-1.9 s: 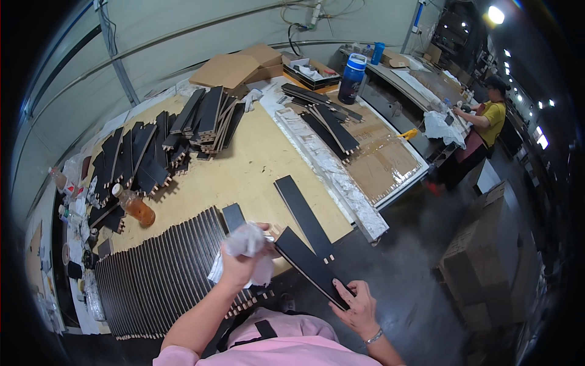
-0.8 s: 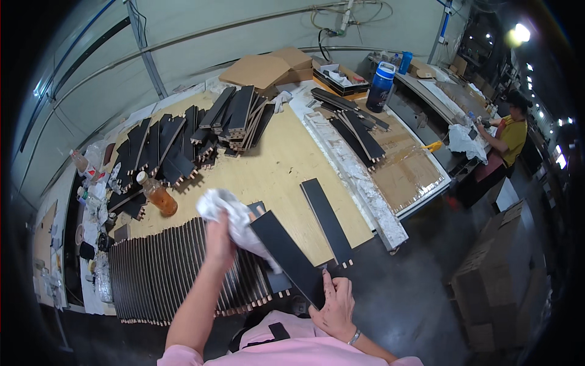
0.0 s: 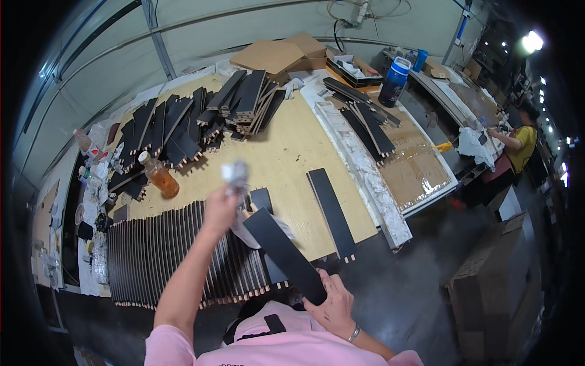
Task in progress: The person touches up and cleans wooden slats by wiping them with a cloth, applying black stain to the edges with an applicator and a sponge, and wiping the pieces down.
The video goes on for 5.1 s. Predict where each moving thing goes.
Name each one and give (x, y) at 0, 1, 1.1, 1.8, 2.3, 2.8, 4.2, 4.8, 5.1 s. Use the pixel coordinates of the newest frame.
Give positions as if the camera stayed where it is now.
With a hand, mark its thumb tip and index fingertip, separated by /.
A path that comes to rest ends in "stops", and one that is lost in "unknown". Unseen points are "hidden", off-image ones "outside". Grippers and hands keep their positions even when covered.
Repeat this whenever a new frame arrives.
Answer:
white wiping cloth: (241, 203) (187, 249) (192, 248) (213, 235) (278, 272) (214, 212) (294, 211) (284, 223) (280, 211)
black wooden slat with dowels: (284, 255) (335, 210) stops
black wooden slat with dowels: (271, 256) (271, 256) (277, 221) (282, 217) (309, 208) (258, 259) (283, 234) (277, 241) (268, 240)
left hand: (240, 197)/(237, 186) (173, 225)/(178, 224) (184, 226)/(189, 224) (220, 232)/(217, 210) (263, 291)/(275, 282) (198, 181)/(200, 167) (283, 235)/(287, 217) (276, 240)/(278, 232) (272, 229)/(273, 223)
right hand: (306, 301)/(319, 271) (288, 245)/(296, 228) (266, 257)/(271, 236) (287, 248)/(292, 233) (327, 225)/(302, 224) (289, 274)/(267, 281) (312, 230)/(288, 233) (297, 238)/(282, 243) (291, 233)/(272, 234)

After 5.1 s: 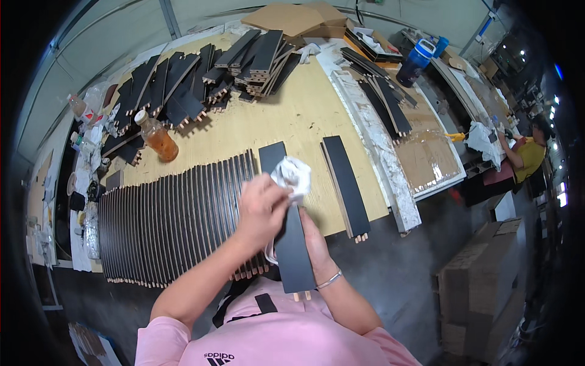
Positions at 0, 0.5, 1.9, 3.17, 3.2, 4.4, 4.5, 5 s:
white wiping cloth: (290, 181) (232, 241) (177, 203) stops
black wooden slat with dowels: (288, 221) (314, 174) (154, 221) (153, 232) (153, 232) (158, 191) (161, 193) (147, 221)
yellow sponge with black stain: (80, 219) (80, 219) (80, 219) (69, 217) (69, 217) (132, 259) (131, 262) (123, 232)
left hand: (287, 205)/(289, 198) (200, 212)/(198, 200) (73, 220)/(70, 216) (73, 220)/(68, 215) (72, 221)/(68, 216) (133, 270)/(122, 258) (132, 272)/(123, 260) (124, 243)/(113, 231)
right hand: (305, 208)/(283, 208) (341, 173)/(299, 185) (153, 235)/(158, 227) (151, 244)/(157, 235) (151, 243)/(157, 235) (153, 199)/(157, 187) (157, 200)/(160, 189) (148, 225)/(148, 219)

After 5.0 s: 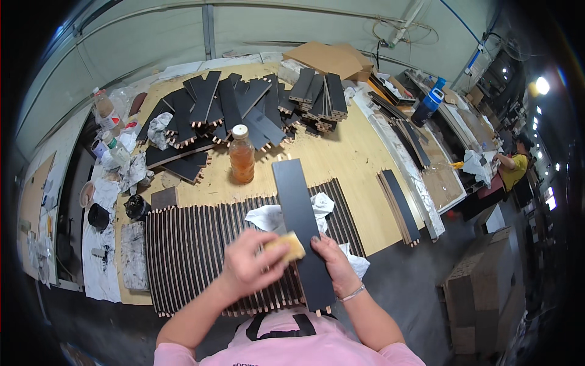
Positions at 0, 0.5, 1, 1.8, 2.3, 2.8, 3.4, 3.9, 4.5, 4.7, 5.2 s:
white wiping cloth: (274, 218) (274, 218) (274, 218) (274, 218) (274, 218) (309, 224) (349, 259) (324, 251) (275, 236) stops
black wooden slat with dowels: (303, 235) (290, 255) (278, 257) (277, 271) (307, 252) (357, 236) (383, 225) (383, 216) (318, 229) (273, 254) (261, 272)
yellow sponge with black stain: (286, 248) (216, 191) (130, 244) (207, 239) (133, 250) stops
left hand: (279, 261)/(285, 246) (214, 203)/(211, 184) (123, 248)/(127, 243) (205, 254)/(192, 235) (119, 251)/(127, 253) (309, 246)/(302, 210) (330, 289)/(351, 292) (297, 274)/(311, 270) (277, 267)/(259, 228) (232, 271)/(225, 235) (134, 259)/(116, 245)
right hand: (310, 238)/(298, 235) (300, 272)/(289, 264) (290, 273)/(280, 264) (290, 289)/(278, 279) (319, 264)/(309, 258) (368, 241)/(350, 242) (395, 225)/(378, 220) (394, 217)/(369, 218) (323, 236)/(304, 231) (293, 293)/(297, 255) (284, 305)/(285, 269)

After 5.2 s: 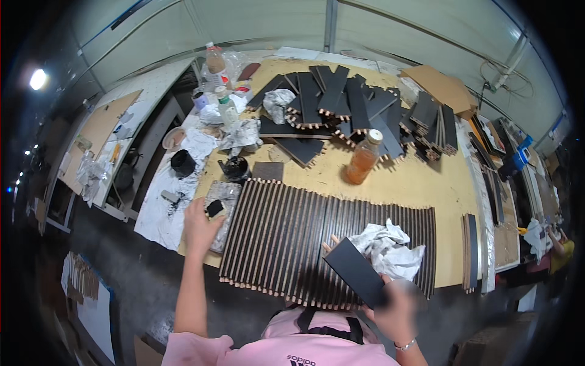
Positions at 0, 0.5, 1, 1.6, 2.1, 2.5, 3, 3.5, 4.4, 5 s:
white wiping cloth: (388, 249) (388, 249) (388, 249) (388, 249) (388, 249) (388, 249) (388, 249) (388, 249) (388, 249) (433, 246)
black wooden slat with dowels: (358, 274) (369, 272) (385, 275) (389, 278) (386, 276) (408, 272) (409, 255) (403, 241) (421, 257) (442, 270)
yellow sponge with black stain: (215, 210) (300, 222) (375, 273) (360, 248) (346, 244) (358, 254) (361, 257) (381, 288) (217, 215) (217, 215)
left hand: (218, 219)/(203, 199) (295, 236)/(292, 212) (367, 283)/(363, 278) (354, 260)/(349, 256) (343, 260)/(336, 256) (354, 270)/(347, 263) (358, 274)/(351, 265) (370, 298)/(381, 287) (196, 214)/(195, 214) (404, 247)/(416, 237)
right hand: (366, 309)/(382, 276) (371, 307)/(392, 276) (381, 309)/(405, 284) (386, 310)/(410, 285) (383, 312)/(408, 286) (421, 270)/(393, 278) (425, 252)/(400, 253) (419, 233)/(401, 236) (438, 256)/(418, 251) (459, 272)/(439, 266)

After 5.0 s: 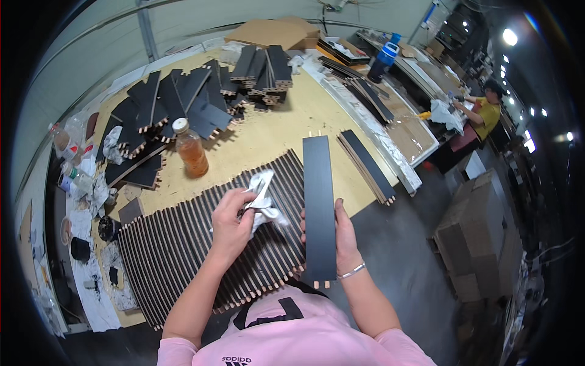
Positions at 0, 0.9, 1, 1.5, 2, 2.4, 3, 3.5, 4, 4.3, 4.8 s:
white wiping cloth: (261, 201) (241, 142) (208, 156) (258, 200) (263, 203) (263, 206) (289, 227) (341, 218) (302, 203) (323, 238) (276, 164)
black wooden slat with dowels: (319, 209) (286, 238) (287, 238) (300, 209) (364, 152) (369, 160) stops
black wooden slat with dowels: hidden hidden hidden hidden (320, 189) (318, 187) (330, 197) (322, 187) (309, 196) (287, 196) (292, 241)
left hand: (250, 214)/(254, 198) (231, 172)/(233, 153) (210, 167)/(212, 156) (251, 198)/(248, 202) (253, 222)/(247, 218) (251, 221)/(247, 218) (270, 232)/(266, 228) (318, 247)/(339, 235) (272, 229)/(282, 218) (293, 237)/(302, 229) (260, 182)/(257, 164)
right hand: (337, 201)/(306, 209) (301, 236)/(277, 248) (304, 236)/(279, 251) (304, 242)/(319, 206) (366, 163)/(372, 148) (319, 196)/(322, 207) (334, 203)/(334, 202) (336, 202)/(317, 197) (320, 201)/(294, 206) (308, 213)/(284, 217) (312, 243)/(289, 234)

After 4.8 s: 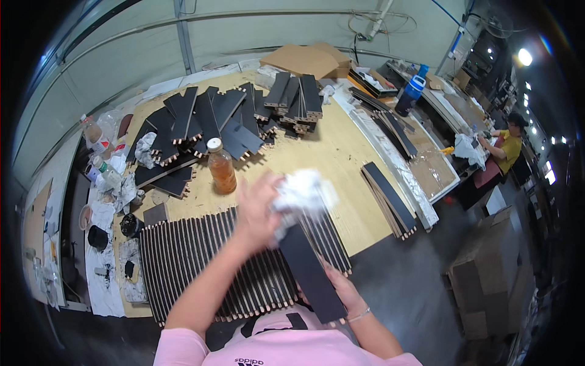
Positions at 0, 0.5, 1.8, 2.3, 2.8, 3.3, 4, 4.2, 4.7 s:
white wiping cloth: (300, 197) (266, 230) (277, 194) (320, 243) (293, 304) (309, 279) (265, 239) stops
black wooden slat with dowels: (306, 265) (296, 247) (297, 270) (318, 264) (353, 232) (337, 233) (345, 218) (330, 218) (307, 228)
left hand: (284, 209)/(284, 193) (275, 211)/(275, 209) (262, 196)/(267, 183) (298, 247)/(312, 243) (287, 292)/(292, 290) (315, 260)/(316, 261) (313, 275)/(309, 263) (295, 279)/(294, 285) (129, 274)/(116, 265)
right hand: (324, 269)/(305, 258) (320, 262)/(297, 265) (310, 266)/(287, 274) (334, 262)/(310, 264) (368, 233)/(337, 241) (347, 237)/(326, 232) (354, 225)/(329, 226) (343, 220)/(313, 222) (328, 224)/(304, 229)

